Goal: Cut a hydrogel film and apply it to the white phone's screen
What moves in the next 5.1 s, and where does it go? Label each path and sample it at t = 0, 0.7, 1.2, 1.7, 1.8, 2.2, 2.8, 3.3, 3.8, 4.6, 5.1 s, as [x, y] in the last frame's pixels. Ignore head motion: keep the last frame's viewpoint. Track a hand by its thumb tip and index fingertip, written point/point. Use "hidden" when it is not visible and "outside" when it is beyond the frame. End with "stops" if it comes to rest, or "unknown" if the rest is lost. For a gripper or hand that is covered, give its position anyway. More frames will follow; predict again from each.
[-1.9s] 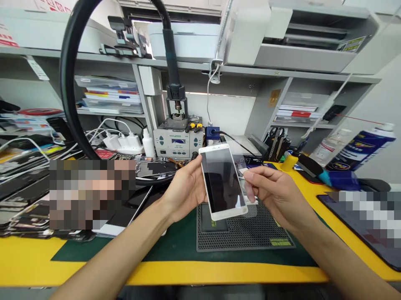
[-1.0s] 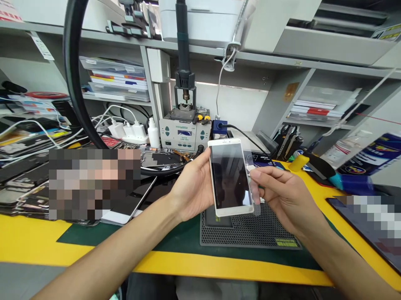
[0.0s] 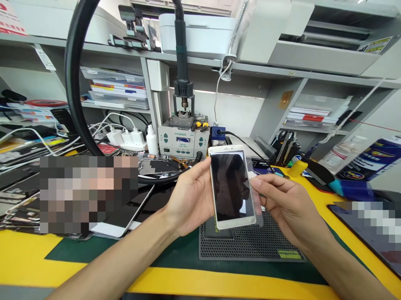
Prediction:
left hand: [212, 157]/[245, 163] [213, 157]/[247, 163] [213, 157]/[246, 162] [213, 157]/[248, 163] [213, 157]/[247, 164] [213, 157]/[247, 165] [214, 157]/[248, 164] [213, 158]/[242, 159] [215, 159]/[237, 158] [217, 161]/[233, 157] [216, 160]/[233, 155]

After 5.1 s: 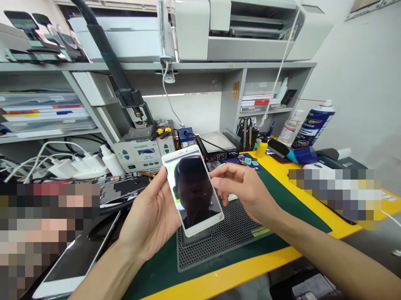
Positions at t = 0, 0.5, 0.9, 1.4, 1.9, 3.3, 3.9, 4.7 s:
large white phone with gold trim: [193, 190] [192, 189] [192, 187] [192, 187] [187, 184] [186, 185] [191, 188] [192, 190]
left hand: [171, 169]/[191, 157] [169, 168]/[192, 157] [166, 167]/[197, 162] [166, 166]/[197, 163] [163, 165]/[192, 160] [164, 165]/[190, 159] [169, 167]/[195, 162] [171, 167]/[198, 165]
right hand: [210, 182]/[212, 182] [210, 182]/[211, 181] [209, 180]/[209, 180] [208, 182]/[207, 180] [206, 183]/[202, 179] [210, 180]/[202, 179] [203, 187]/[206, 186] [202, 187]/[210, 190]

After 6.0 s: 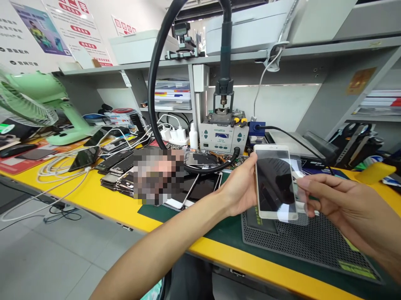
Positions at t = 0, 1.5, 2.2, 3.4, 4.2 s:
large white phone with gold trim: [276, 182] [265, 177] [217, 164] [230, 202] [234, 198]
clear screen protector film: [288, 189] [321, 160] [341, 146] [328, 156] [323, 158]
left hand: [256, 152]/[292, 166] [268, 159]/[275, 156] [234, 152]/[229, 153] [238, 196]/[227, 184] [253, 238]/[249, 215]
right hand: [301, 182]/[298, 186] [350, 158]/[340, 164] [375, 150]/[358, 154] [352, 154]/[348, 157] [352, 158]/[339, 160]

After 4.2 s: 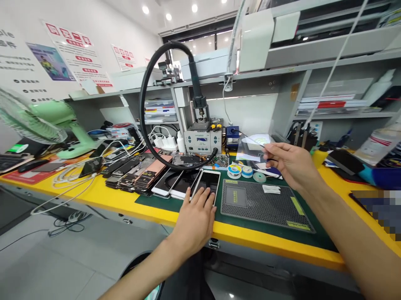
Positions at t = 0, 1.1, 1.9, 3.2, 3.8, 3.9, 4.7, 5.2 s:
thin orange-handled tool: hidden hidden hidden hidden [203, 145] [192, 145] hidden hidden
left hand: [215, 210]/[217, 196] [181, 200]/[184, 192] [194, 201]/[204, 195] [216, 170]/[216, 166] [202, 141]/[198, 137] [197, 140]/[193, 138] [184, 155]/[182, 155] [166, 197]/[166, 189]

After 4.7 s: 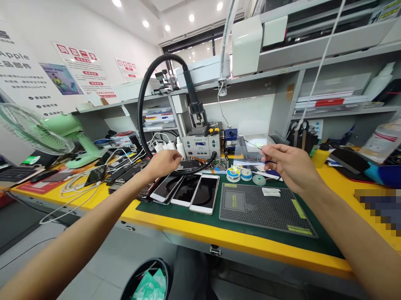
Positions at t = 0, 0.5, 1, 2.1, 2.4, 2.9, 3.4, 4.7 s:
clear screen protector film: [251, 149] [246, 152] [243, 152] [246, 155] [249, 156] [253, 153] [246, 157] [236, 161]
smaller white phone: [166, 188] [168, 187] [154, 207] [236, 216] [241, 213] [243, 203] [229, 159] [230, 161]
left hand: [182, 160]/[180, 160] [165, 203]/[166, 194] [144, 226]/[149, 221] [242, 248]/[242, 231] [251, 228]/[229, 205] [242, 194]/[239, 197] [219, 155]/[238, 156] [222, 160]/[243, 159]
right hand: [259, 149]/[262, 151] [253, 153]/[256, 155] [253, 154]/[255, 156] [254, 154]/[257, 155] [253, 153]/[257, 155] [262, 149]/[263, 154] [250, 155]/[253, 162] [243, 159]/[246, 165]

